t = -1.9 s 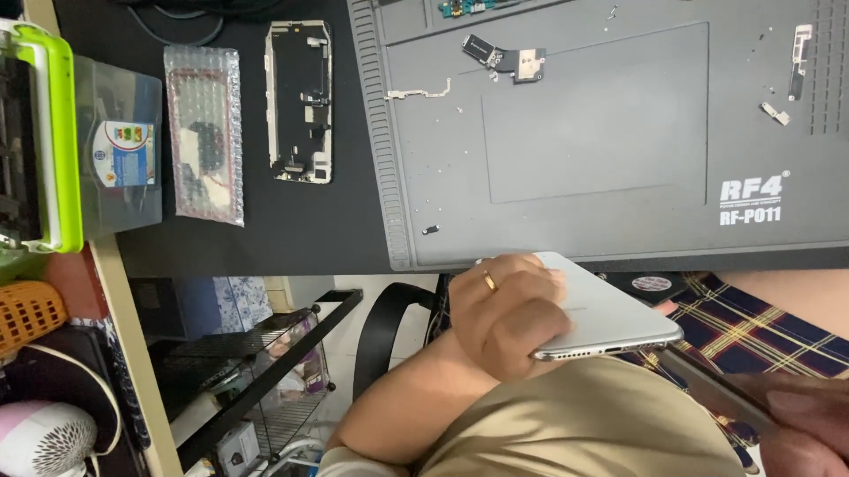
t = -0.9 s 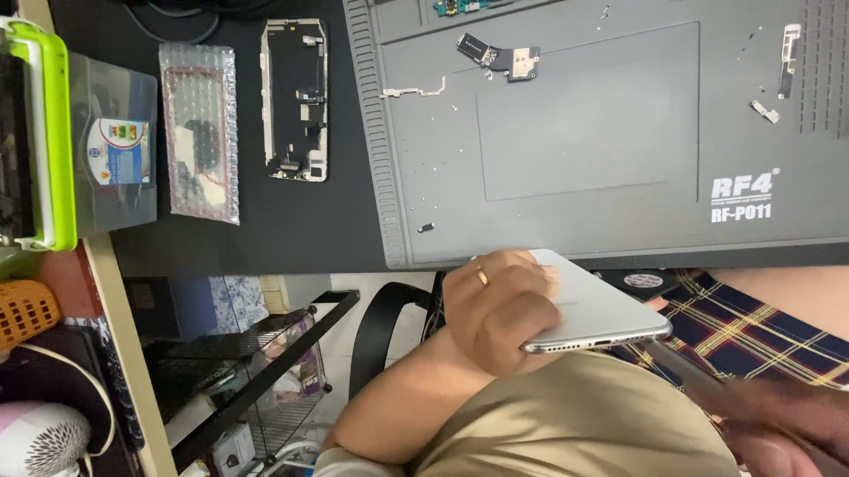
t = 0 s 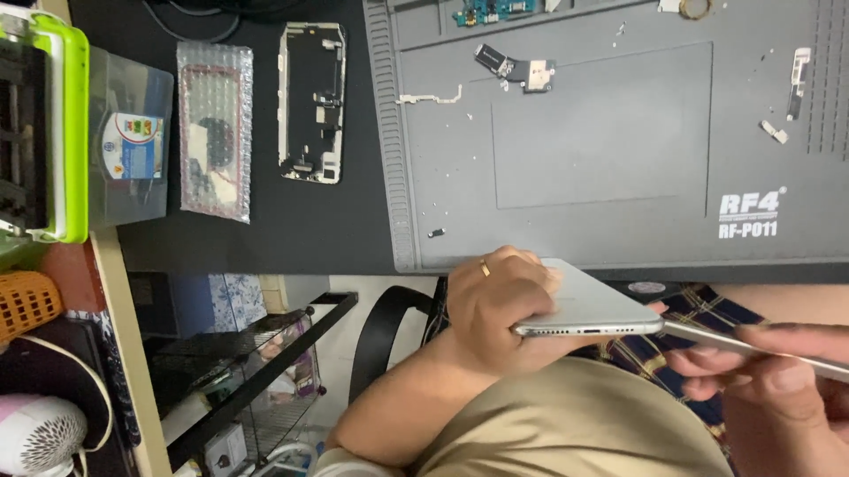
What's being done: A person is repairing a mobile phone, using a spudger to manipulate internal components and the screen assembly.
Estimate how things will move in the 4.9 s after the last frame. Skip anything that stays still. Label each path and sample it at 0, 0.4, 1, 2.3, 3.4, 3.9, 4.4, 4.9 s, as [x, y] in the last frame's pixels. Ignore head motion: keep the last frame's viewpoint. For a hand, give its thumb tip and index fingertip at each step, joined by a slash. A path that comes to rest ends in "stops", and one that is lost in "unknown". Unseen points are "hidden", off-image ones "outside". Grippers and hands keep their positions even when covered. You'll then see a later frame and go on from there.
opened silver smartphone: [589, 305] [585, 302] [584, 299] [580, 326] [583, 303] [577, 299] [573, 299] [582, 298]
metal tweezers: [756, 347] [753, 339] [751, 325] [683, 372] [663, 340] [659, 336] stops
left hand: [631, 336]/[530, 323] [635, 329]/[532, 313] [621, 333]/[534, 303] [620, 388]/[566, 285] [621, 348]/[560, 273] [613, 340]/[552, 270] [610, 342]/[549, 271] [620, 340]/[557, 266]
right hand: [795, 373]/[752, 335] [767, 352]/[732, 324] [754, 331]/[728, 312] [787, 459]/[711, 407] [681, 360]/[672, 337] [676, 355]/[672, 332] [672, 359]/[659, 331] [667, 354]/[660, 335]

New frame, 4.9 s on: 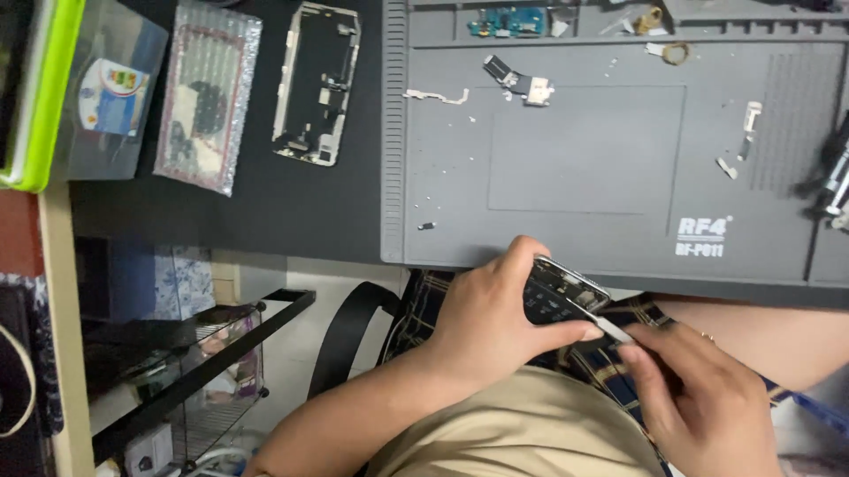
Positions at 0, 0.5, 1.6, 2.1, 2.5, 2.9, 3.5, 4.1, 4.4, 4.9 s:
metal tweezers: [618, 334] [631, 331] [636, 337] [634, 335] [627, 334] [630, 338] [628, 337] [616, 338] [610, 338] [610, 335]
left hand: [595, 333]/[541, 263] [613, 331]/[553, 260] [604, 335]/[546, 268] [603, 336]/[547, 271] [602, 338]/[545, 270] stops
right hand: [630, 350]/[624, 334] [647, 346]/[632, 318] [646, 342]/[639, 330] [654, 348]/[646, 316] [650, 352]/[645, 321] [649, 354]/[645, 328] [644, 352]/[638, 318] [636, 346]/[637, 333] [628, 348]/[625, 330] [633, 341]/[627, 333]

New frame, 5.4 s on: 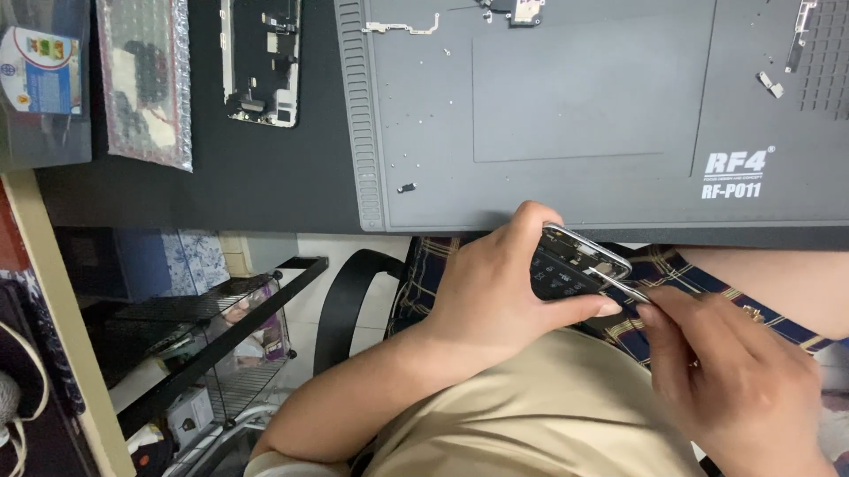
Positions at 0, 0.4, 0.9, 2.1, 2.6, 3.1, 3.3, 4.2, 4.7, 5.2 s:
opened silver smartphone: [576, 265] [574, 265] [573, 280] [574, 279] [576, 279] [575, 278] [577, 279] [579, 282] stops
metal tweezers: [637, 294] [628, 295] [619, 307] [635, 305] [624, 304] [620, 307] [621, 306] [639, 312] [646, 311] [660, 310]
left hand: [609, 307]/[550, 237] [609, 307]/[548, 236] [607, 319]/[543, 245] [609, 320]/[546, 243] [606, 319]/[548, 246] [606, 319]/[549, 246] [607, 319]/[549, 248] [612, 322]/[554, 252] stops
right hand: [664, 298]/[659, 294] [661, 304]/[653, 288] [647, 320]/[640, 293] [655, 316]/[654, 300] [647, 313]/[648, 300] [639, 318]/[636, 295] [639, 322]/[630, 302] [646, 319]/[643, 312] [653, 317]/[656, 311] [668, 315]/[666, 306]

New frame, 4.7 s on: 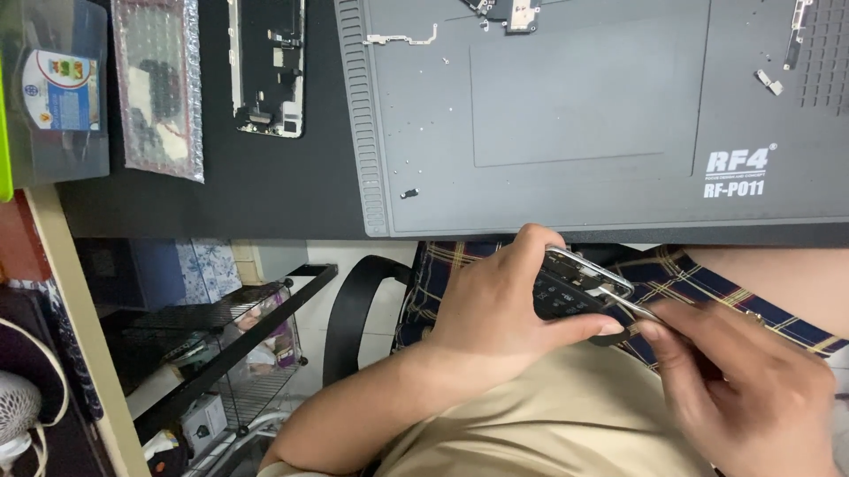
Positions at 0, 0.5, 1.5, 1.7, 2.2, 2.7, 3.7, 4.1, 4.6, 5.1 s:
metal tweezers: [646, 314] [659, 313] [686, 306] [687, 306] [695, 304] [705, 300] [646, 313] [632, 312] [622, 313] [619, 307]
left hand: [613, 328]/[554, 257] [615, 329]/[556, 255] [624, 333]/[562, 256] [624, 334]/[562, 255] [625, 336]/[561, 256] [628, 337]/[563, 258] [617, 330]/[559, 257] [611, 328]/[553, 254] stops
right hand: [653, 320]/[656, 314] [667, 318]/[665, 309] [693, 318]/[689, 308] [695, 320]/[691, 312] [701, 317]/[699, 313] [709, 313]/[710, 305] [663, 330]/[652, 300] [651, 332]/[641, 304] [642, 332]/[640, 307] [642, 322]/[633, 307]

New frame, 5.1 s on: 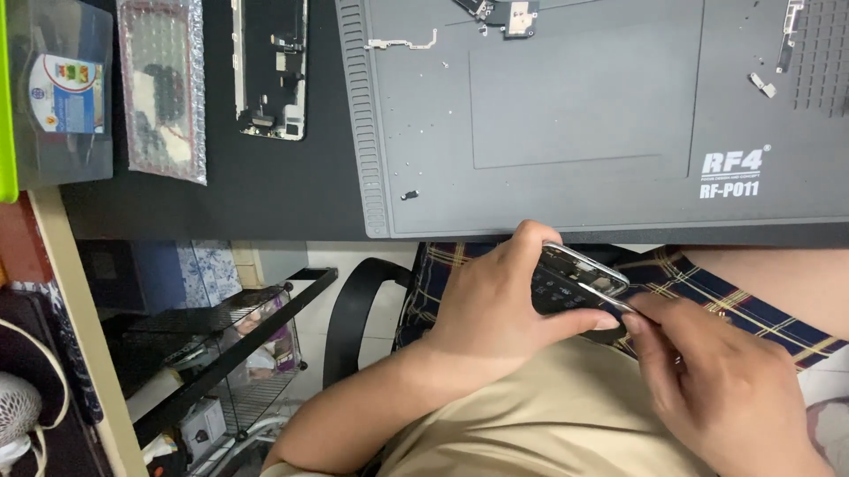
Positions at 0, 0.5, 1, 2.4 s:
opened silver smartphone: [577, 282] [585, 284] [591, 285] [595, 288]
metal tweezers: [620, 306] [632, 307] [657, 302] [682, 296]
left hand: [609, 323]/[550, 250] [620, 329]/[553, 249] [631, 331]/[558, 247] [638, 339]/[561, 248]
right hand: [643, 321]/[634, 306] [654, 320]/[648, 302] [682, 305]/[678, 300] [703, 303]/[694, 303]

